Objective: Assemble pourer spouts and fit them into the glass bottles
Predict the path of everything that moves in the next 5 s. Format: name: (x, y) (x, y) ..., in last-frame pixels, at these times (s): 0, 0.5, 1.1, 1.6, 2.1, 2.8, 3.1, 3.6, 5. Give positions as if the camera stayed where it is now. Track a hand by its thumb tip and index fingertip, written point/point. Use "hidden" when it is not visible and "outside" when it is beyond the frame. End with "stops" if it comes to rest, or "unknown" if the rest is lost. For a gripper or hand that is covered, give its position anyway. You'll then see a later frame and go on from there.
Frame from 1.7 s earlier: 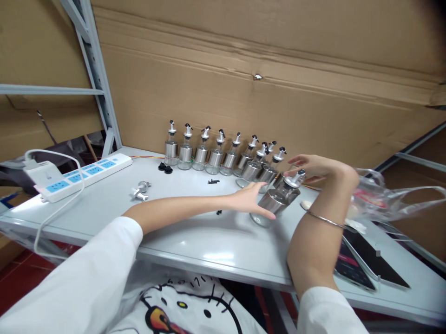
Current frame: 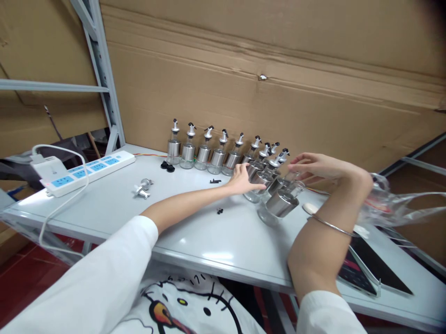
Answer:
silver pourer spout: (141, 193) (141, 193) (141, 193) (141, 193) (141, 193) (168, 188) (171, 188) (172, 190) (204, 202)
small black spout cap: (219, 212) (219, 212) (219, 212) (219, 212) (219, 212) (219, 212) (219, 212) (219, 212) (215, 197)
left hand: (265, 188)/(248, 165) (267, 193)/(245, 167) (268, 195)/(248, 166) (239, 179)/(234, 155) (150, 192)/(158, 177) (176, 195)/(174, 188) (178, 193)/(172, 190) (179, 193)/(173, 192) (201, 209)/(206, 213)
right hand: (287, 166)/(291, 167) (291, 153)/(273, 169) (287, 158)/(283, 166) (298, 152)/(300, 139) (196, 192)/(188, 186) (221, 183)/(217, 179) (224, 183)/(219, 183) (221, 188)/(215, 186) (211, 202)/(214, 199)

